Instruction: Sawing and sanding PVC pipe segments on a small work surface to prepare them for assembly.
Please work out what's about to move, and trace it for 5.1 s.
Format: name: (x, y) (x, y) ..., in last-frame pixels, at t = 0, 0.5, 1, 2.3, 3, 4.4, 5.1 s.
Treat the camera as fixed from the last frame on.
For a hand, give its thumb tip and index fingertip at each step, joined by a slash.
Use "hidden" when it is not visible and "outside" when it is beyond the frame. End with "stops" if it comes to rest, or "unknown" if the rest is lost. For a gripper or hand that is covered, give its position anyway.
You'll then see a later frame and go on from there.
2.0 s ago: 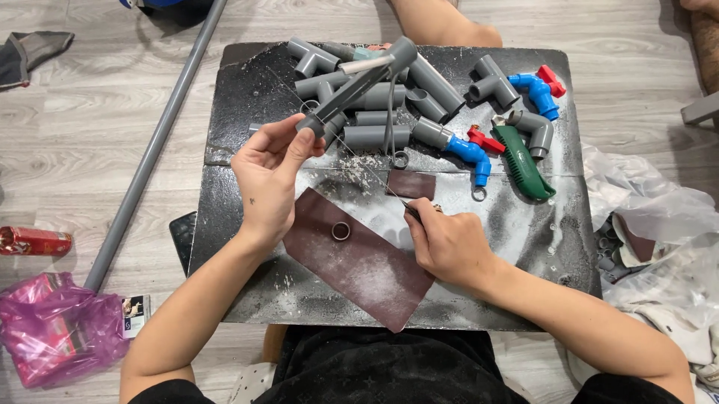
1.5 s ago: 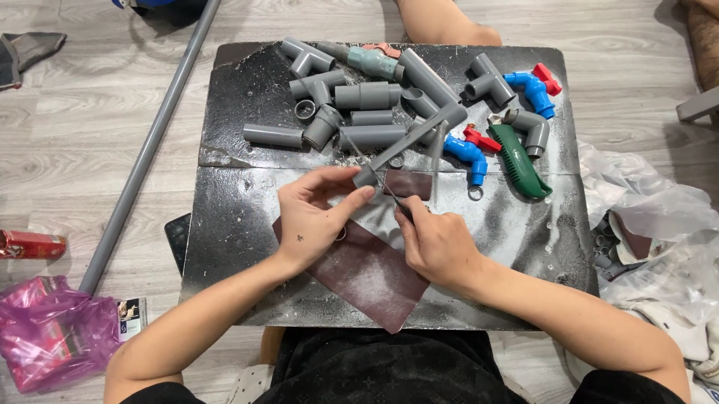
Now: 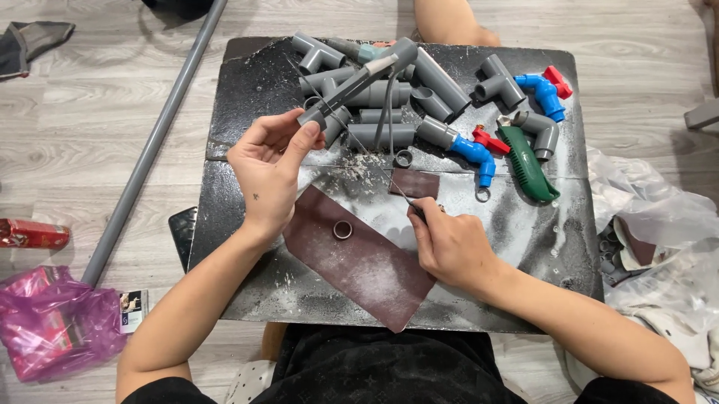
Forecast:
gray PVC pipe with cut, splayed strips: (357, 84) (356, 84) (353, 84) (403, 137) (402, 136) (366, 94) (394, 122)
left hand: (314, 125)/(303, 112) (312, 124)/(302, 111) (309, 122)/(299, 110) (368, 176)/(353, 161) (365, 172)/(355, 167) (332, 148)/(331, 129) (367, 176)/(353, 150)
right hand: (412, 216)/(411, 212) (413, 219)/(411, 216) (412, 221)/(411, 216) (409, 217)/(409, 219) (411, 211)/(412, 210) (421, 202)/(420, 200) (411, 209)/(411, 210)

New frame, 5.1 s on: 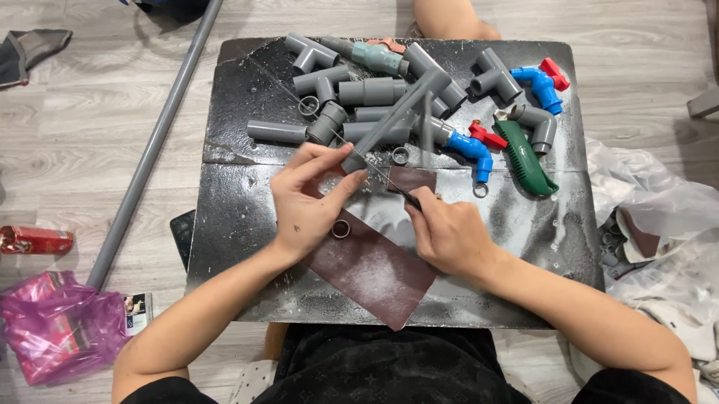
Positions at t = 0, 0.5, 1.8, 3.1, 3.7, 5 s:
gray PVC pipe with cut, splayed strips: (393, 118) (377, 98) (393, 114) (363, 92) (382, 104) (398, 127)
hacksaw blade with black handle: (348, 145) (354, 148) (353, 140) (353, 148) (367, 150) (357, 151)
left hand: (367, 172)/(352, 146) (350, 153)/(326, 121) (366, 167)/(349, 144) (323, 134)/(315, 117) (355, 160)/(337, 139) (358, 173)/(343, 147)
right hand: (412, 205)/(412, 206) (418, 207)/(418, 211) (412, 210)/(416, 212) (416, 215)/(416, 214) (413, 218)/(413, 221) (405, 215)/(409, 217)

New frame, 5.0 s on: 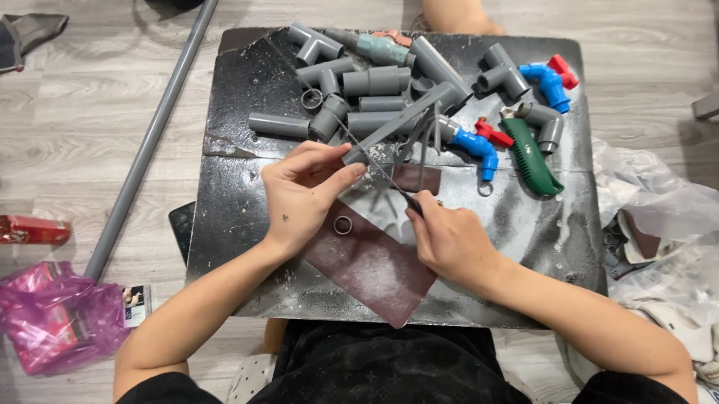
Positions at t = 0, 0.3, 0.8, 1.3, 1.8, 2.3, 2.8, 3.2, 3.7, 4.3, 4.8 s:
gray PVC pipe with cut, splayed strips: (402, 121) (396, 125) (377, 89) (360, 73) (359, 71) (390, 103) (359, 74) (377, 104) (383, 97) (407, 131) (406, 122)
hacksaw blade with black handle: (359, 146) (348, 139) (361, 137) (348, 137) (348, 135) (346, 140) (346, 146) (354, 148) (352, 140) (343, 135) (353, 160)
left hand: (360, 169)/(344, 142) (356, 164)/(347, 148) (341, 141)/(322, 118) (310, 124)/(306, 110) (326, 136)/(316, 111) (345, 151)/(331, 127) (327, 139)/(310, 120) (349, 152)/(329, 133) (350, 150)/(334, 135) (368, 177)/(350, 159) (371, 184)/(376, 161)
right hand: (408, 212)/(412, 214) (409, 207)/(412, 207) (422, 212)/(424, 219) (420, 207)/(424, 208) (427, 201)/(430, 198) (421, 207)/(424, 209) (416, 212)/(419, 218) (416, 211)/(420, 219) (412, 213)/(415, 221) (411, 214)/(414, 222) (428, 205)/(432, 206)

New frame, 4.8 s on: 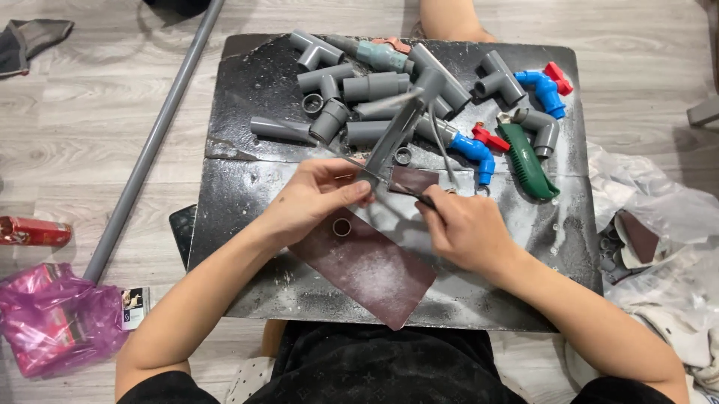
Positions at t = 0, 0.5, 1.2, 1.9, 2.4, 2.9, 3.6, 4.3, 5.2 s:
gray PVC pipe with cut, splayed strips: (401, 126) (392, 125) (355, 85) (380, 111) (355, 103) (339, 91) (366, 102) (380, 109) (428, 178)
hacksaw blade with black handle: (351, 163) (346, 154) (348, 148) (344, 152) (337, 152) (335, 153) (345, 143) (467, 119) (347, 176)
left hand: (367, 186)/(373, 164) (354, 170)/(373, 168) (338, 155)/(340, 122) (340, 163)/(344, 128) (330, 155)/(335, 123) (323, 152)/(326, 121) (343, 151)/(329, 119) (343, 156)/(330, 121) (373, 183)/(378, 157)
right hand: (423, 206)/(428, 207) (418, 205)/(424, 212) (412, 212)/(423, 221) (408, 208)/(418, 223) (404, 210)/(412, 224) (403, 212)/(411, 224) (405, 211)/(411, 226) (477, 156)/(478, 116) (439, 213)/(449, 214)

